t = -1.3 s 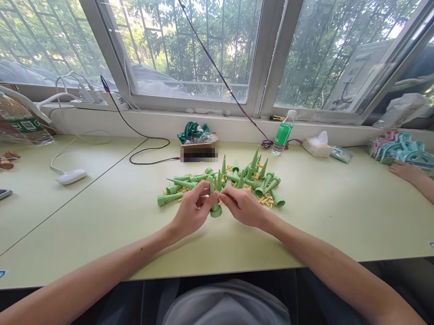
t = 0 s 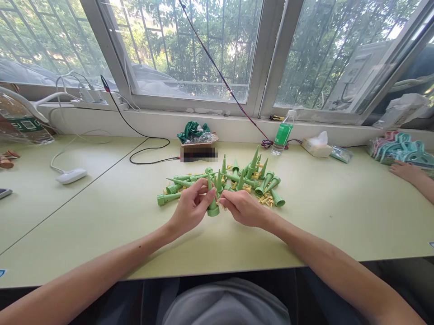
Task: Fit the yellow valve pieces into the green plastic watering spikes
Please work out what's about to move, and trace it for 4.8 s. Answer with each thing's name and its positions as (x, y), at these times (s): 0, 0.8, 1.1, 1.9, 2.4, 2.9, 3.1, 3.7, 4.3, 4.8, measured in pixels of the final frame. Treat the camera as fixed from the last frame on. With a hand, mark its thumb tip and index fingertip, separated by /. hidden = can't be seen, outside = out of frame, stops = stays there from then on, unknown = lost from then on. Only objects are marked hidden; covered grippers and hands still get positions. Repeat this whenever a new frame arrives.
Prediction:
right hand: (220, 200)/(231, 208) (219, 201)/(218, 202) (219, 200)/(227, 208) (219, 200)/(221, 200) (221, 201)/(217, 199) (220, 200)/(218, 200) stops

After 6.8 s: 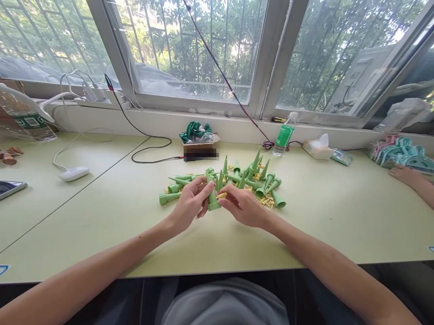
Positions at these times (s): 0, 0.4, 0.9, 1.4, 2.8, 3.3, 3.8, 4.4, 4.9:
left hand: (216, 182)/(213, 191) (217, 182)/(212, 193) (221, 191)/(216, 196) (223, 193)/(218, 196) (219, 189)/(216, 190) (216, 189)/(215, 191) (213, 182)/(215, 190) (218, 185)/(216, 194) (222, 189)/(218, 193)
right hand: (221, 201)/(221, 201) (222, 203)/(223, 205) (221, 202)/(235, 210) (222, 201)/(235, 212) (223, 200)/(230, 206) (223, 197)/(227, 202) (224, 193)/(227, 198) (225, 193)/(226, 197) (226, 193)/(229, 201)

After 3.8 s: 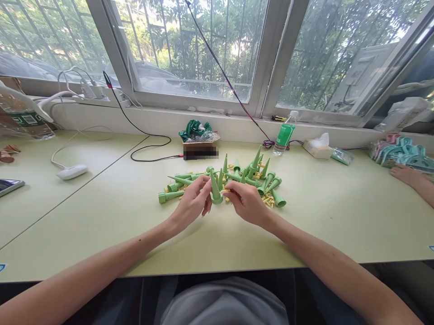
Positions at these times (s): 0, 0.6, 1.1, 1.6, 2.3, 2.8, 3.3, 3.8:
green plastic watering spike: (216, 190) (216, 191) (218, 196) (221, 204) (220, 208) (220, 209) (220, 207) (218, 205)
left hand: (213, 180)/(214, 189) (217, 184)/(216, 193) (222, 188)/(218, 192) (220, 191)/(216, 191) (222, 198)/(220, 193) (223, 194)/(218, 191) stops

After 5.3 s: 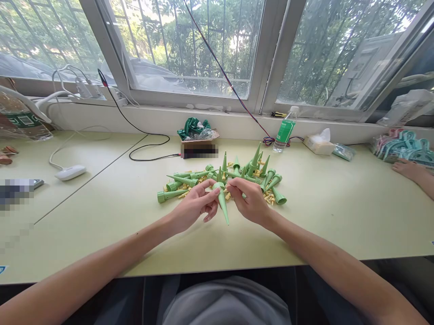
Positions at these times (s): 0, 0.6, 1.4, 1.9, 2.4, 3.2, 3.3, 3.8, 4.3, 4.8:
green plastic watering spike: (222, 200) (221, 203) (221, 204) (221, 202) (220, 202) (219, 201) (219, 201) (220, 202) (218, 204) (218, 187)
left hand: (221, 188)/(219, 193) (221, 196)/(219, 195) (223, 197)/(219, 198) (223, 193)/(220, 192) (220, 193)/(220, 192) (218, 196)/(220, 193) (218, 196)/(220, 193) (220, 195)/(219, 196) (220, 190)/(217, 190) (218, 185)/(219, 183)
right hand: (230, 186)/(230, 196) (225, 187)/(234, 199) (224, 187)/(233, 200) (223, 188)/(229, 197) (222, 190)/(227, 198) (221, 192)/(230, 199) (222, 191)/(230, 199) (221, 191)/(231, 200) (223, 194)/(235, 203) (225, 183)/(229, 194)

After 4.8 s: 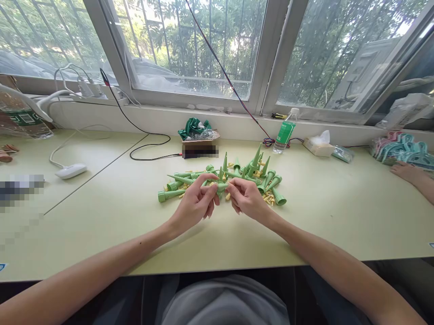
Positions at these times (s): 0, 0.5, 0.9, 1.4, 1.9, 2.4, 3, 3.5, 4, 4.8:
yellow valve piece: (227, 188) (225, 191) (224, 192) (224, 199) (225, 199) (224, 201) (225, 200) (222, 193) hidden hidden
left hand: (219, 185)/(219, 183) (224, 190)/(217, 195) (222, 189)/(220, 199) (222, 194)/(219, 209) (222, 193)/(219, 208) (222, 193)/(216, 209) (225, 193)/(215, 208) (222, 188)/(215, 200) (225, 201)/(210, 209) (224, 199)/(211, 203)
right hand: (225, 183)/(229, 195) (223, 186)/(232, 202) (223, 192)/(238, 203) (222, 201)/(237, 209) (220, 200)/(237, 209) (217, 202)/(236, 213) (217, 202)/(233, 213) (220, 197)/(238, 206) (250, 165)/(251, 182) (252, 163)/(256, 177)

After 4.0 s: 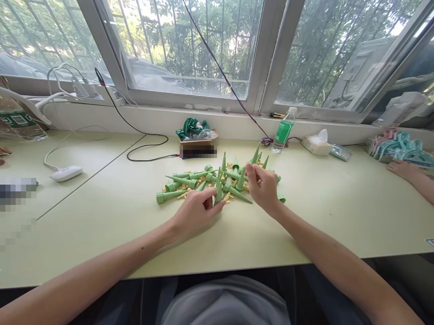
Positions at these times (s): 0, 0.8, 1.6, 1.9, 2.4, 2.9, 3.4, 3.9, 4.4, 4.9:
left hand: (224, 201)/(209, 209) (223, 199)/(210, 204) (232, 228)/(219, 236) (232, 230)/(218, 238) (232, 229)/(218, 238) (232, 229)/(218, 237) (227, 213)/(217, 225) (217, 197)/(211, 188) (219, 197)/(208, 205) (222, 202)/(216, 207)
right hand: (248, 165)/(250, 182) (251, 162)/(255, 177) (255, 177)/(263, 181) (266, 188)/(270, 191) (278, 195)/(273, 196) (276, 193)/(272, 195) (252, 190)/(257, 195) (234, 187)/(238, 193) (232, 195)/(230, 195) (234, 190)/(229, 190)

